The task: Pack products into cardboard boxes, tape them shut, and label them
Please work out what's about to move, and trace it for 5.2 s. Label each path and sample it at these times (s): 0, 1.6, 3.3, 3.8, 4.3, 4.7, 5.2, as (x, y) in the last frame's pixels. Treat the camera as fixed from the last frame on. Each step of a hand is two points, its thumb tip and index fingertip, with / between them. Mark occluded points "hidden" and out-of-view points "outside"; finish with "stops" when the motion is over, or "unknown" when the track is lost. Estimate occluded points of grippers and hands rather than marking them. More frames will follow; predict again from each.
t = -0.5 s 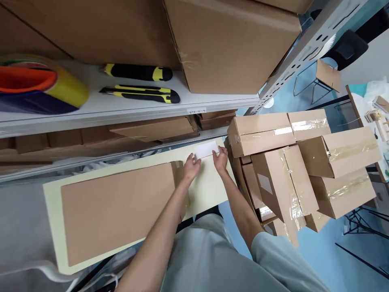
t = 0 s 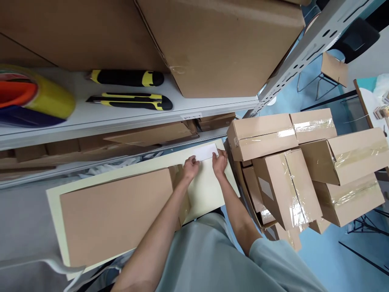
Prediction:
white adhesive label with yellow corner mark: (205, 152) (193, 160) outside outside outside outside outside
left hand: (198, 161)/(196, 156) (188, 161)/(188, 164) unknown
right hand: (215, 154)/(216, 150) (195, 151)/(198, 152) outside/(139, 279) outside outside outside outside/(118, 291)

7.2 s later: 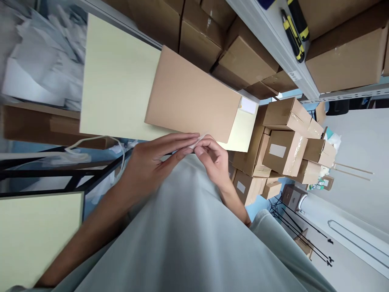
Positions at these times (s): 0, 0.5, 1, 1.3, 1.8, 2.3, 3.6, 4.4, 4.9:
white adhesive label with yellow corner mark: (199, 141) (90, 137) outside outside hidden outside (226, 119) (212, 122) (209, 125)
white label backing paper: hidden hidden (21, 139) outside hidden hidden hidden hidden hidden
left hand: (192, 146)/(200, 142) (66, 150)/(103, 140) outside unknown
right hand: (193, 147)/(191, 151) (73, 150)/(97, 155) (59, 143)/(64, 149) outside/(10, 73) unknown

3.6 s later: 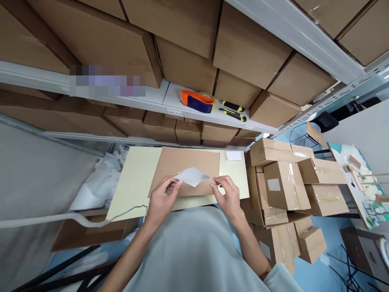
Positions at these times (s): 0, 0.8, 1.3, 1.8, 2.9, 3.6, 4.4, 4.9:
white adhesive label with yellow corner mark: (193, 177) (161, 183) (156, 186) (151, 189) (160, 178) (184, 171) (187, 170) (188, 172)
left hand: (182, 181)/(180, 186) (168, 185)/(168, 188) (177, 188)/(179, 174) unknown
right hand: (213, 185)/(210, 179) (195, 180)/(193, 183) (220, 165)/(217, 165) (188, 193)/(185, 195) (186, 185)/(189, 188) (195, 174)/(194, 177) (195, 174)/(194, 177) (192, 177)/(195, 176)

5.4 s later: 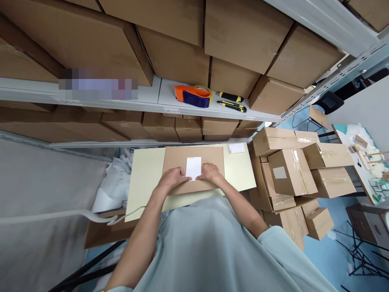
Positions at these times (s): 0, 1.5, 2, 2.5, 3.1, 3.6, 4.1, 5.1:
white adhesive label with yellow corner mark: (193, 168) (176, 174) (176, 174) (176, 174) (178, 173) (176, 170) (176, 170) (174, 161)
brown cardboard box: (193, 168) (193, 168) (193, 168) (193, 168) (184, 173) (183, 178) (177, 174) (179, 167)
right hand: (197, 181)/(201, 172) (187, 155)/(190, 153) (167, 138)/(171, 138) (209, 172)/(213, 170) (218, 184)/(220, 177) (221, 181)/(222, 176) (207, 201)/(201, 190) (213, 164)/(210, 162)

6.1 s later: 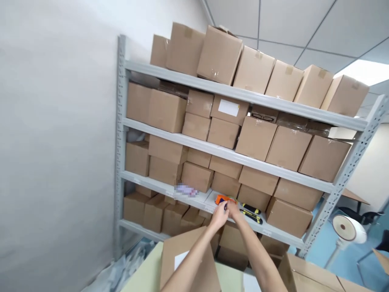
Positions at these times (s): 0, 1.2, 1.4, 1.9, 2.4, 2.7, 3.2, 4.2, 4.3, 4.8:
orange and blue tape dispenser: (224, 202) (217, 274) (215, 281) outside outside outside outside outside outside outside
left hand: (226, 211)/(227, 202) outside outside outside outside/(200, 281) (206, 291)/(208, 290) outside outside outside outside
right hand: (225, 209)/(224, 203) (211, 290)/(204, 287) outside outside outside outside outside outside outside outside

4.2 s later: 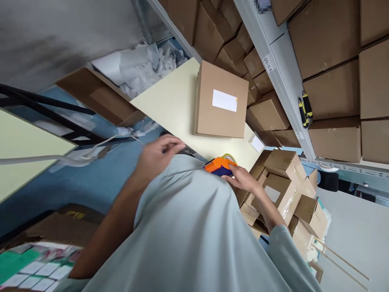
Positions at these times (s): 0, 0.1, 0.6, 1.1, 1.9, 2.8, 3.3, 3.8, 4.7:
white adhesive label with yellow corner mark: (225, 101) (225, 101) (225, 101) (225, 101) (222, 101) (224, 103) (227, 105) (226, 109) (225, 117)
brown cardboard box: (221, 101) (221, 101) (221, 101) (221, 101) (217, 107) (220, 106) (222, 108) (220, 111) (217, 116)
orange and blue tape dispenser: (221, 166) (224, 167) (222, 157) (220, 158) hidden (245, 157) (246, 143) (208, 151) (247, 164)
left hand: (185, 144)/(183, 147) (174, 138)/(172, 141) (181, 128)/(181, 129) (190, 126)/(193, 125) (204, 125)/(199, 124) (206, 127)/(200, 118) (205, 126)/(202, 117) unknown
right hand: (221, 177)/(227, 176) (223, 176)/(229, 175) (219, 164)/(223, 162) (216, 164)/(221, 162) unknown

